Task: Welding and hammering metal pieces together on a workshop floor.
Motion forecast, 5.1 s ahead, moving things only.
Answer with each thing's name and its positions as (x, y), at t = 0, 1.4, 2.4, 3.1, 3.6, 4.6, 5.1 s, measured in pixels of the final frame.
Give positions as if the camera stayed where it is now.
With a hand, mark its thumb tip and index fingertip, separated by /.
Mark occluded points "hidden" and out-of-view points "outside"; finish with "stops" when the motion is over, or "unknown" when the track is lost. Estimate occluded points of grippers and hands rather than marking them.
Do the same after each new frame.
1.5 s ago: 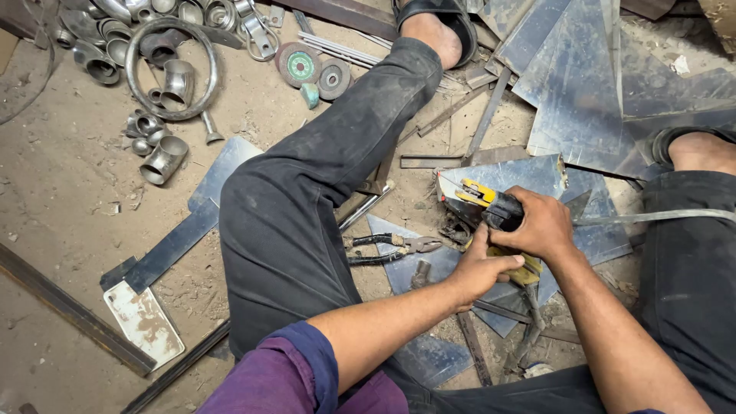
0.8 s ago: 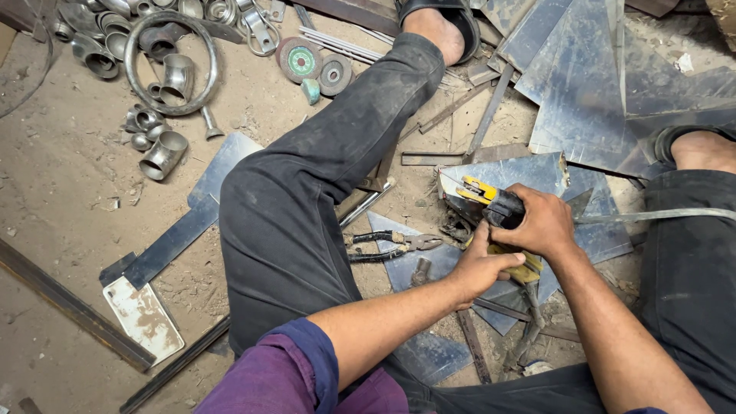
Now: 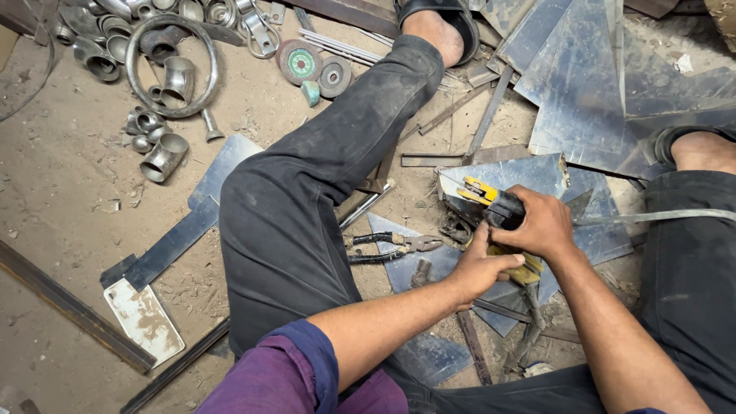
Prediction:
yellow and black electrode holder: (495, 202) (496, 204) (504, 202) (512, 209) (501, 215) (512, 214) (515, 212)
left hand: (520, 259)/(494, 220) (522, 259)/(499, 222) (522, 264)/(489, 220) (529, 271)/(494, 227) (527, 272)/(505, 234) (526, 272)/(511, 227) (530, 274)/(499, 225)
right hand: (491, 231)/(506, 201) (490, 230)/(507, 203) (494, 227)/(512, 199) (501, 232)/(521, 204) (496, 243)/(513, 214) (500, 237)/(517, 209) (503, 234)/(522, 208)

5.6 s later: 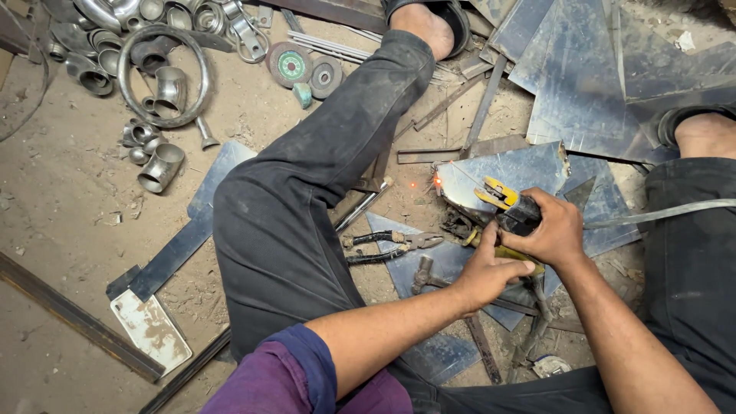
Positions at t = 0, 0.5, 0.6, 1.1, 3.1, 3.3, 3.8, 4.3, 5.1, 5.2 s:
yellow and black electrode holder: (512, 204) (558, 192) (645, 185) hidden hidden hidden hidden hidden hidden hidden
triangular sheet metal tray: (507, 174) (507, 174) (507, 174) (507, 174) (507, 174) (507, 174) (480, 205) (495, 206) (441, 142) (442, 134)
left hand: (528, 267)/(494, 220) (533, 269)/(505, 224) (537, 272)/(524, 231) (537, 292)/(537, 298) (454, 383)/(461, 351) (438, 374)/(447, 342) (458, 357)/(462, 332) (472, 324)/(468, 301) (446, 169)/(434, 159) (445, 163)/(432, 158)
right hand: (501, 228)/(519, 196) (553, 215)/(582, 181) (619, 216)/(661, 192) outside outside (577, 261)/(594, 245) (511, 216)/(518, 218) (526, 212)/(526, 211) (495, 197)/(468, 192) (492, 197)/(461, 198)

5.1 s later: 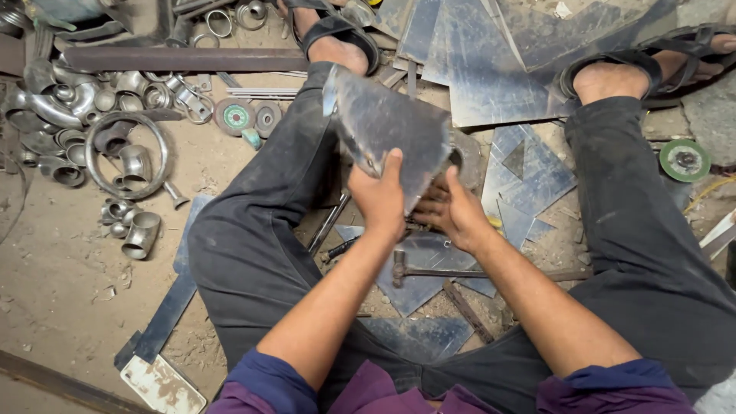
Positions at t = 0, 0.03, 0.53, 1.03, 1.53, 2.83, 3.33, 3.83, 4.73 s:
triangular sheet metal tray: (389, 132) (388, 126) (421, 151) (417, 165) (421, 174) (492, 135) (509, 146) (509, 157) (511, 161)
ball-peen hammer: (462, 274) (462, 274) (469, 281) (466, 252) (450, 184) (573, 166) (616, 163) (606, 169) (622, 178)
left hand: (398, 152)/(387, 148) (396, 148)/(385, 148) (402, 181)/(395, 166) (398, 190)/(396, 178) (406, 196)/(397, 187) (475, 159)/(462, 143) (477, 167)/(475, 157) (497, 177)/(478, 161) (498, 184)/(477, 165)
right hand: (455, 170)/(433, 174) (454, 171)/(430, 181) (447, 281)/(439, 273) (464, 261)/(464, 252) (483, 205)/(484, 171) (561, 188)/(583, 155) (581, 181)/(605, 155) (569, 188)/(596, 152) (592, 189)/(622, 153)

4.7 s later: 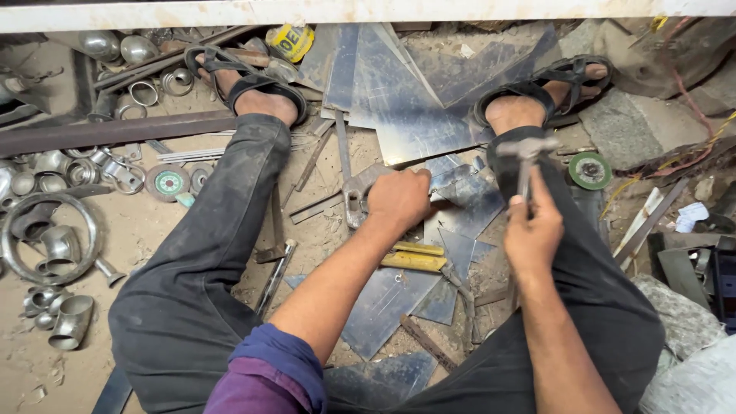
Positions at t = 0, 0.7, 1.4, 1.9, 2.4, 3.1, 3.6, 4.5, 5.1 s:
triangular sheet metal tray: (444, 183) (444, 186) (443, 185) (443, 184) (441, 184) (438, 183) (435, 186) (426, 190) (384, 205)
ball-peen hammer: (523, 193) (499, 207) (517, 199) (501, 210) (545, 196) (505, 207) (507, 199) (521, 191) (518, 192)
left hand: (438, 204)/(417, 188) (425, 192)/(419, 186) (433, 197)/(417, 189) (426, 195)/(416, 187) (428, 197)/(414, 186) (414, 194)/(412, 189) (419, 200)/(411, 189) (407, 215)/(399, 198) (367, 249)/(353, 253)
right hand: (516, 199)/(533, 165) (493, 214)/(503, 181) (509, 209)/(526, 178) (496, 218)/(508, 187) (532, 205)/(560, 179) (496, 215)/(509, 183) (499, 208)/(514, 176) (506, 203)/(528, 170) (506, 201)/(526, 171)

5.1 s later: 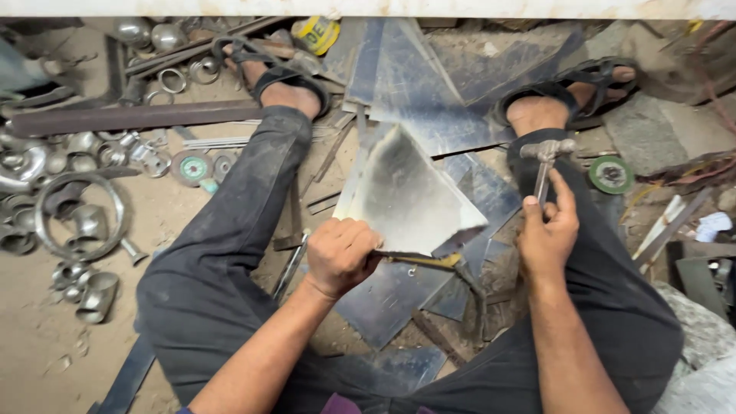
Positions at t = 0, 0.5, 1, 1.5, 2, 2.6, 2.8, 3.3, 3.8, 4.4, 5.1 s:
triangular sheet metal tray: (405, 198) (399, 200) (377, 204) (370, 206) (377, 195) (374, 190) (373, 188) (371, 191) (379, 192) (385, 196) (386, 211)
ball-peen hammer: (539, 192) (517, 190) (465, 219) (478, 228) stops
left hand: (385, 241)/(372, 244) (371, 243)/(355, 253) (356, 231)/(345, 216) (351, 227)/(344, 217) (356, 213)/(350, 203) (361, 211)/(348, 198) (363, 211)/(345, 197) (360, 213)/(345, 202) (367, 212)/(352, 203) (367, 211)/(356, 201) (371, 226)/(364, 214)
right hand: (526, 201)/(549, 171) (505, 195)/(524, 168) (452, 223)/(468, 198) (467, 228)/(486, 209) (566, 212)/(571, 197) (558, 117)/(563, 117) (560, 118)/(566, 116) (505, 145)/(512, 136) (488, 158)/(498, 143) (493, 109)/(511, 86) (549, 256)/(601, 220)

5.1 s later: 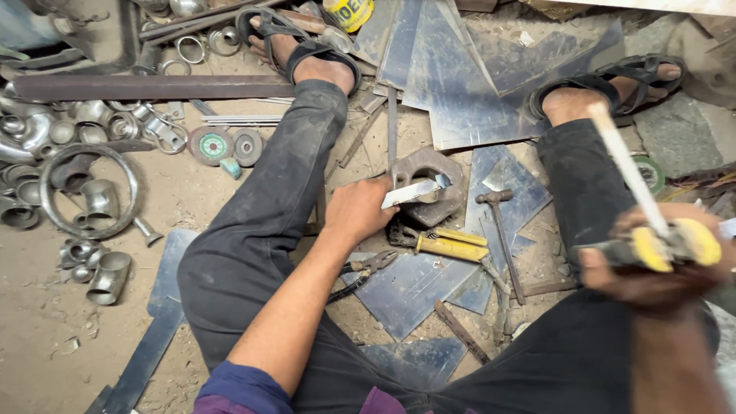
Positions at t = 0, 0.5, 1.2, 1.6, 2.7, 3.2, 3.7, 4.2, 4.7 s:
yellow and black electrode holder: (655, 250) (498, 231) (497, 230) (495, 231) (495, 231) (501, 229) (495, 233) (527, 231) (579, 242)
triangular sheet metal tray: (411, 193) (409, 195) (407, 193) (407, 193) (407, 193) (409, 193) (408, 193) (408, 185) (428, 156)
left hand: (394, 208)/(387, 195) (396, 212)/(385, 195) (393, 211)/(377, 198) (393, 210)/(377, 197) (391, 209)/(378, 198) (390, 208)/(378, 198) (391, 209)/(378, 197) (393, 203)/(379, 192) (413, 180)/(391, 173)
right hand: (588, 246)/(647, 213) (478, 251)/(499, 227) (478, 253)/(498, 229) (477, 254)/(500, 227) (478, 255)/(499, 229) (480, 252)/(501, 231) (478, 255)/(500, 230) (500, 249)/(517, 226) (535, 254)/(562, 239)

